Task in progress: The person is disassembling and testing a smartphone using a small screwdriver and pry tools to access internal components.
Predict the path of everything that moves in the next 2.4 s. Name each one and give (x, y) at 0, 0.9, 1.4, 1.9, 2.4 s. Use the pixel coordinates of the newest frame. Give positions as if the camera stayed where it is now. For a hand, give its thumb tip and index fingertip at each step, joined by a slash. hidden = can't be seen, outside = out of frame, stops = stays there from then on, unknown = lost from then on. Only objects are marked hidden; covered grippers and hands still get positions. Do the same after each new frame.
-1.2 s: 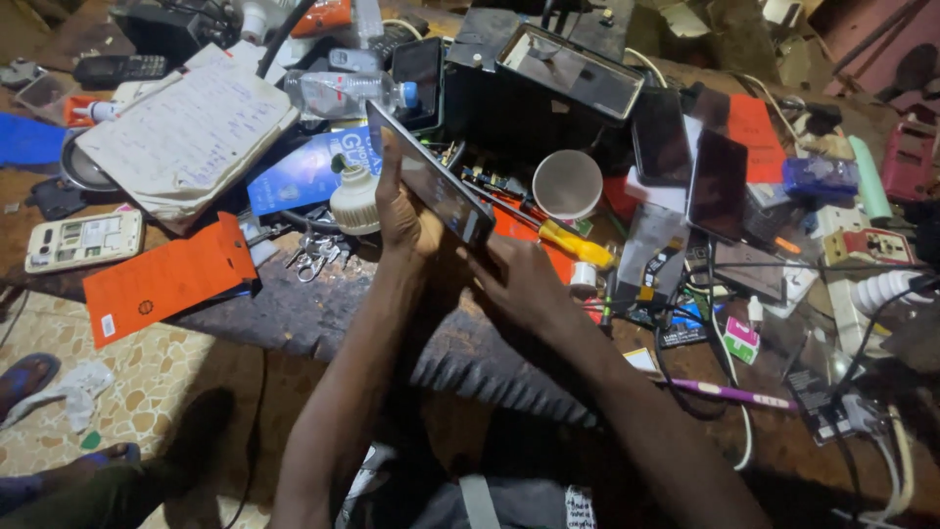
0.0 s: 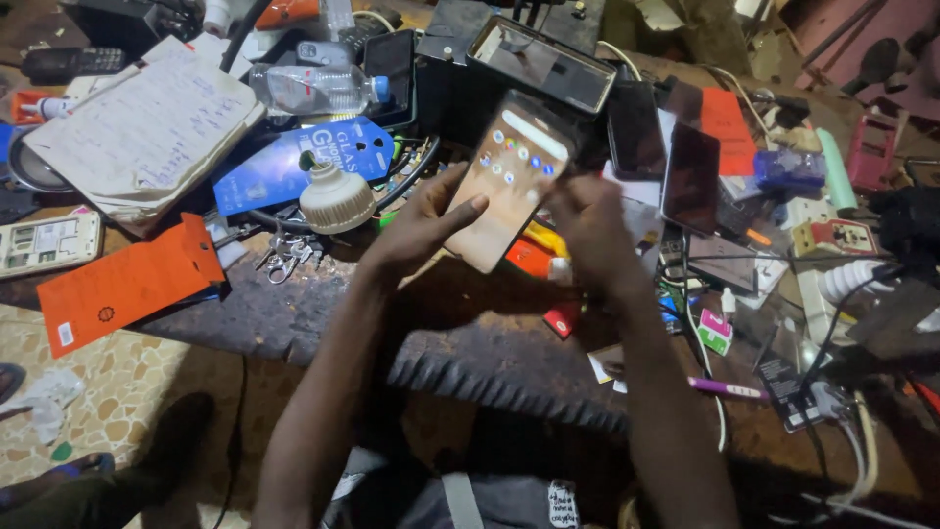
black smartphone with lit screen: (508, 182) (466, 147) (442, 140) (441, 137) (486, 251)
left hand: (495, 212)/(505, 179) (460, 159)/(469, 138) (449, 153)/(437, 116) (410, 144)/(432, 120) (369, 196)/(463, 215)
right hand: (542, 188)/(554, 219) (474, 214)/(485, 221) (473, 202)/(471, 234) (470, 207)/(463, 219) (542, 171)/(531, 194)

